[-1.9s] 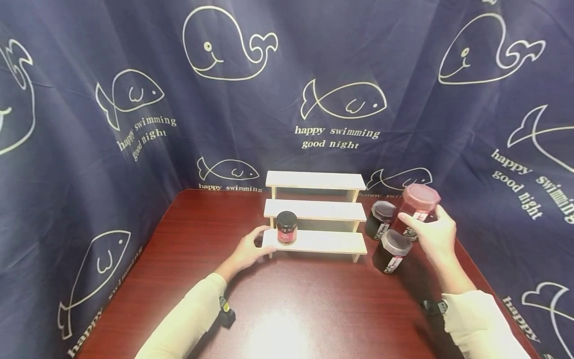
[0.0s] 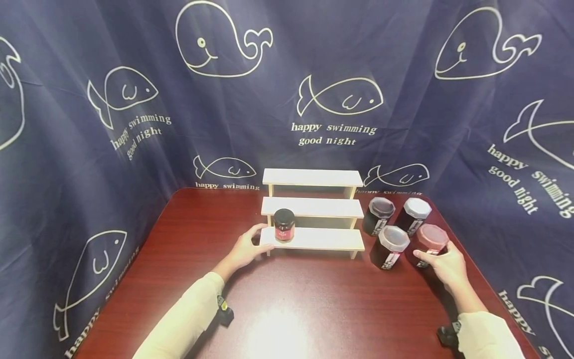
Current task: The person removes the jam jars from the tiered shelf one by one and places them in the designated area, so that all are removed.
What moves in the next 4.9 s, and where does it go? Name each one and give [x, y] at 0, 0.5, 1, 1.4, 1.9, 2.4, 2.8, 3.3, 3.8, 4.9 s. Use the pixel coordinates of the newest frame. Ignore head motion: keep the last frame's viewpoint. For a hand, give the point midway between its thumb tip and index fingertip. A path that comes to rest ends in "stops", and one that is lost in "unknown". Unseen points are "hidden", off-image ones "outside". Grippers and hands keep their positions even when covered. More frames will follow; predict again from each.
right hand: [429, 248] [428, 251] [433, 245] [446, 222] [399, 213] [339, 220] [315, 228] [299, 228] [288, 227] [286, 226]

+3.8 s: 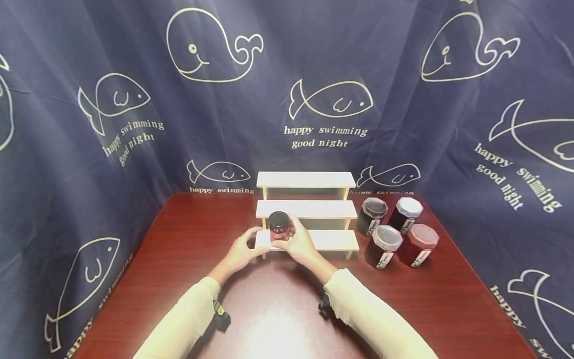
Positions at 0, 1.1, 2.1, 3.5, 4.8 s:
small red jam jar with black lid: [279, 227] [279, 226] [301, 242] [397, 275] [430, 277]
right hand: [282, 229] [281, 228] [301, 243] [399, 275] [433, 278]

